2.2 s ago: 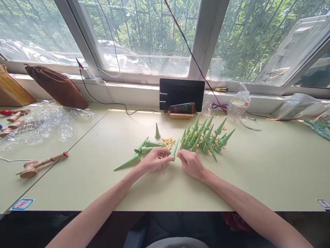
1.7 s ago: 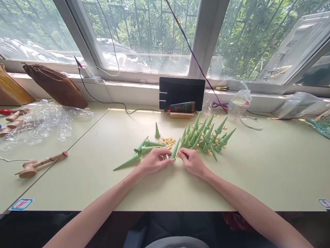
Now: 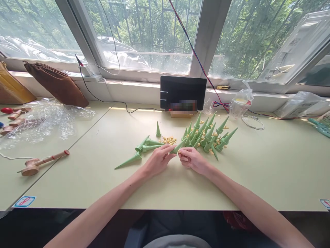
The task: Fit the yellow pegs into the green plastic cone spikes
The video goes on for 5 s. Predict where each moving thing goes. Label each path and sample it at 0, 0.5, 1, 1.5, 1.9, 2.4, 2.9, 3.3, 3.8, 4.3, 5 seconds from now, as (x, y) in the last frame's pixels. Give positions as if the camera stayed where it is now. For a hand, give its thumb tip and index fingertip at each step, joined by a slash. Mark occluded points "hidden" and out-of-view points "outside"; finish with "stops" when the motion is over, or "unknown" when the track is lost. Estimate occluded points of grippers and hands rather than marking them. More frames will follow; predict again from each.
green plastic cone spike: (177, 148) (176, 147) (175, 146) (175, 147) (175, 145) (172, 150) (170, 153) (171, 154) (172, 151) stops
left hand: (175, 154)/(179, 149) (175, 155)/(176, 155) (177, 154)/(177, 160) (176, 153)/(176, 162) (178, 152)/(179, 152) (177, 154)/(176, 152) (173, 156)/(177, 154) (174, 157)/(177, 156) (175, 155)/(176, 154) (165, 149)/(169, 143) (164, 146)/(168, 144)
right hand: (179, 150)/(182, 158) (178, 150)/(181, 160) (179, 151)/(181, 160) (179, 154)/(183, 161) (180, 152)/(180, 156) (178, 154)/(179, 156) (178, 158)/(181, 164) (178, 157)/(180, 163) (177, 154)/(178, 156) (180, 152)/(180, 148) (177, 157)/(179, 163)

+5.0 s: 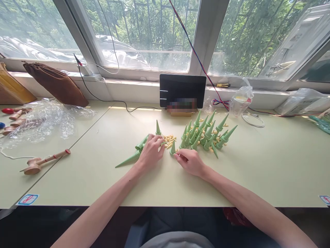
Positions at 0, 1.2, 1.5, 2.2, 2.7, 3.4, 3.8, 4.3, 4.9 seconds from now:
small yellow peg: hidden hidden hidden (170, 146) (177, 153) (177, 152) (180, 149) (180, 147) (183, 142)
left hand: (164, 144)/(168, 143) (164, 143)/(165, 150) (163, 143)/(164, 149) (168, 151)/(172, 153) (174, 159)/(181, 158) (173, 155)/(177, 156) (173, 154)/(170, 161) (168, 145)/(167, 153) (174, 151)/(173, 145)
right hand: (177, 156)/(179, 161) (175, 158)/(178, 164) (175, 158)/(179, 164) (181, 151)/(177, 148) (180, 153)/(177, 155) (180, 151)/(178, 154) (183, 146)/(179, 151) (183, 146)/(181, 148) (187, 143)/(184, 142)

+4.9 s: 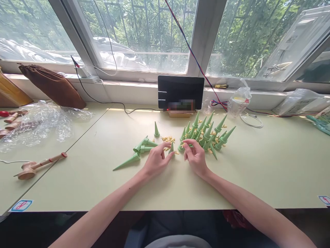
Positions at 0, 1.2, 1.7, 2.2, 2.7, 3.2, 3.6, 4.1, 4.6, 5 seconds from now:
small yellow peg: (182, 144) (178, 146) (174, 150) (175, 151) stops
left hand: (173, 152)/(172, 147) (170, 145)/(170, 147) (171, 145)/(171, 149) (172, 146)/(171, 150) stops
right hand: (185, 145)/(183, 144) (180, 148)/(178, 149) (177, 152)/(175, 151) (175, 154)/(175, 152) (176, 152)/(176, 155) (174, 154)/(177, 159) (174, 154)/(177, 159) (173, 155)/(172, 155) (174, 155)/(172, 151) (175, 154)/(182, 162)

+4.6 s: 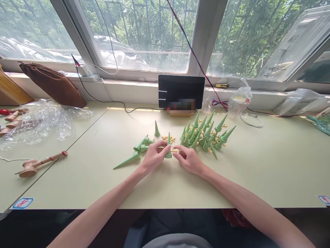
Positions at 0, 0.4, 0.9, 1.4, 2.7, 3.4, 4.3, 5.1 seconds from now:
left hand: (172, 146)/(171, 148) (173, 147)/(171, 150) (173, 147)/(171, 150) (173, 148)/(172, 151) (173, 150)/(172, 150) (172, 148)/(171, 149) (173, 149)/(172, 151) (174, 153)/(175, 153)
right hand: (174, 154)/(172, 151) (175, 153)/(183, 161) (174, 154)/(171, 150) (175, 153)/(183, 163) (176, 151)/(181, 164) (174, 155)/(178, 161) (174, 154)/(177, 163) (175, 155)/(183, 163)

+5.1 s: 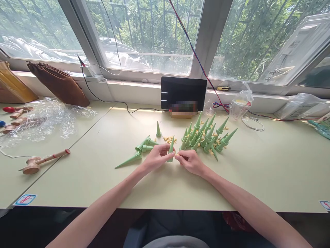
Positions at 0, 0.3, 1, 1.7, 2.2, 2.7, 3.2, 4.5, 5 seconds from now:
green plastic cone spike: (171, 149) (171, 150) (171, 148) (171, 150) (172, 151) (171, 150) (172, 151) (172, 150) (177, 154)
right hand: (176, 156)/(184, 164) (176, 156)/(182, 166) (176, 153)/(178, 163) (176, 158)/(182, 164) (177, 158)/(186, 164) (177, 156)/(182, 163) (177, 157)/(182, 164) (177, 155)/(180, 164) (180, 152)/(178, 148)

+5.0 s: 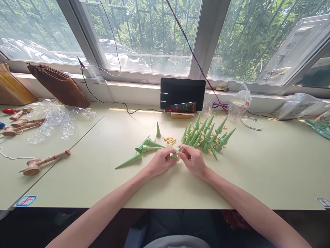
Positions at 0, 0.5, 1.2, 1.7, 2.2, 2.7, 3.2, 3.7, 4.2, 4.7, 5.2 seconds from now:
green plastic cone spike: (176, 154) (188, 154) (193, 151) (195, 149) stops
green plastic cone spike: (158, 131) (158, 131) (158, 131) (158, 131) (159, 129) (159, 131) (162, 137) (164, 139) (164, 140) (167, 142) (166, 143)
left hand: (178, 158)/(177, 158) (177, 156)/(179, 153) (169, 146)/(170, 147) (163, 136)/(163, 129) (161, 135)/(163, 129) (161, 135)/(165, 130) (165, 140)/(166, 137) (166, 139)/(166, 136) (166, 139)/(163, 132) (170, 142)/(171, 142) (170, 142)/(167, 146)
right hand: (180, 152)/(178, 148) (191, 146)/(192, 153) (195, 142)/(194, 143) (174, 162)/(171, 163) (177, 156)/(177, 159) (177, 156)/(174, 158) (173, 158)/(166, 148) (173, 159)/(166, 151) (179, 157)/(170, 154) (176, 157)/(172, 156) (176, 157)/(174, 159)

